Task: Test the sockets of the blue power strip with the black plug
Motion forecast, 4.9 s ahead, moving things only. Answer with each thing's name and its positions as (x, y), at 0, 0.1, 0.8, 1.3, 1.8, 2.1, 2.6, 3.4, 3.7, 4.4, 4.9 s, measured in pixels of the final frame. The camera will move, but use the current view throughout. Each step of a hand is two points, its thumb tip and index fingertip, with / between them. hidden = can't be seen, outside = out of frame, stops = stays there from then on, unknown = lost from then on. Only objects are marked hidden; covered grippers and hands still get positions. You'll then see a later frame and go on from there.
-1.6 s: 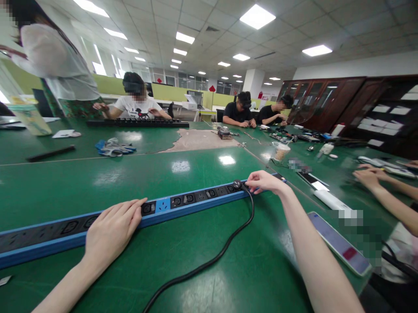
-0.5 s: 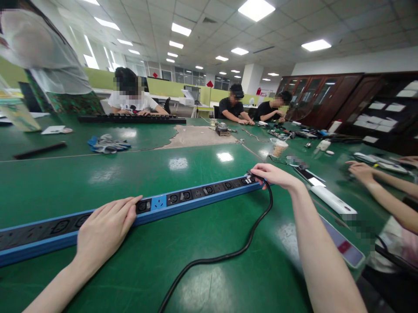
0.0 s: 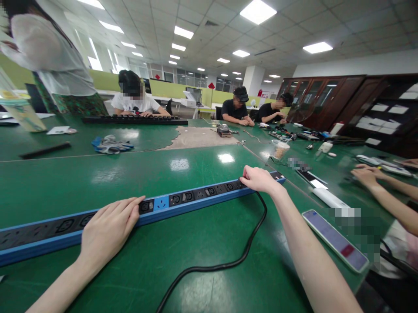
left hand: (139, 212)/(145, 196) (139, 212)/(145, 196) (139, 212)/(144, 196) (140, 212)/(145, 196) (218, 200)/(221, 186) (223, 198)/(226, 184) stops
right hand: (242, 178)/(246, 177) (241, 178)/(245, 177) (240, 182)/(242, 180) (238, 181)/(244, 184) (238, 181)/(243, 184) (237, 181)/(243, 184) (237, 181)/(243, 185) (237, 181)/(244, 185) (237, 182)/(244, 185) (237, 182)/(243, 184) (239, 175)/(245, 180)

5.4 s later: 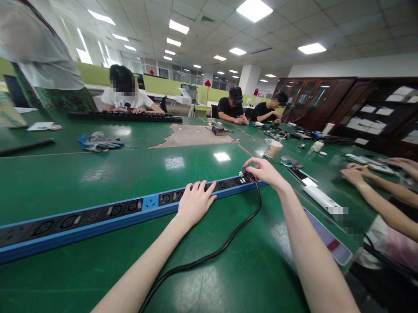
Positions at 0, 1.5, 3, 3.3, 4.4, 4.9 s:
black power plug with cord: (246, 174) (264, 167) (258, 175) stops
right hand: (248, 170)/(245, 168) (267, 170)/(267, 167) (256, 176)/(257, 174) (256, 177)/(257, 174) (256, 176)/(257, 171) (253, 176)/(258, 175)

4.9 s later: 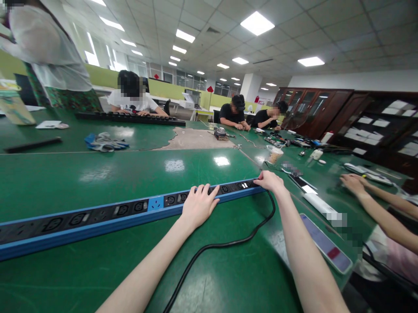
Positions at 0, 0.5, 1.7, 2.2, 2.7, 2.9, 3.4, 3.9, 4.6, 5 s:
black power plug with cord: (258, 181) (258, 180) (262, 175) (268, 177) (265, 179) stops
right hand: (255, 181)/(259, 179) (255, 179)/(259, 180) (263, 173)/(264, 175) (270, 176)/(272, 176) (263, 179)/(266, 178) stops

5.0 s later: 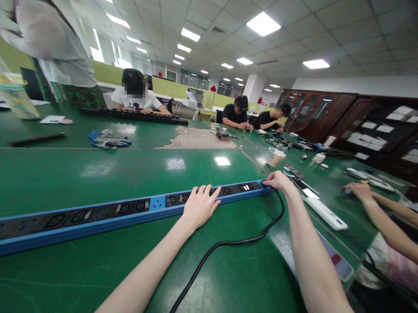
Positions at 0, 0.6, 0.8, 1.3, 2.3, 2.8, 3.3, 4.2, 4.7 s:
black power plug with cord: (265, 183) (265, 183) (265, 183) (265, 182) (265, 182) (265, 182) (282, 170) (272, 180) (272, 180)
right hand: (264, 184)/(268, 183) (264, 183)/(268, 183) (264, 184)/(268, 183) (264, 183)/(268, 183) (264, 183)/(268, 182) (263, 182)/(268, 183) (281, 167)/(283, 166) (275, 181)/(270, 178) (272, 179)/(274, 180)

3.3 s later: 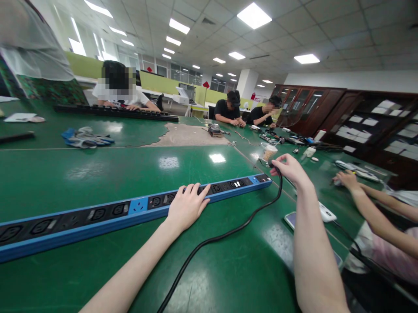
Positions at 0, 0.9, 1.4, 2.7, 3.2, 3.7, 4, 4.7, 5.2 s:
black power plug with cord: (273, 164) (263, 176) (263, 176) (259, 177) stops
right hand: (272, 162)/(273, 161) (266, 176)/(261, 173) (263, 174)/(266, 175) (259, 172)/(263, 173) (259, 175)/(261, 174) unknown

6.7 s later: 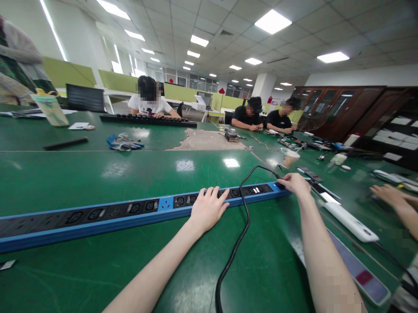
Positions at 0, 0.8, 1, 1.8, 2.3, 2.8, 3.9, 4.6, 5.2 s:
black power plug with cord: (281, 183) (281, 184) (281, 183) (280, 183) (280, 183) (281, 182) (291, 173) (291, 181) (289, 180)
right hand: (279, 181)/(283, 181) (280, 180)/(286, 181) (280, 179)/(285, 180) (280, 178)/(285, 179) (280, 177)/(285, 179) (280, 177)/(285, 179) (291, 172)/(295, 175) (291, 182)/(294, 180) (290, 180)/(290, 176)

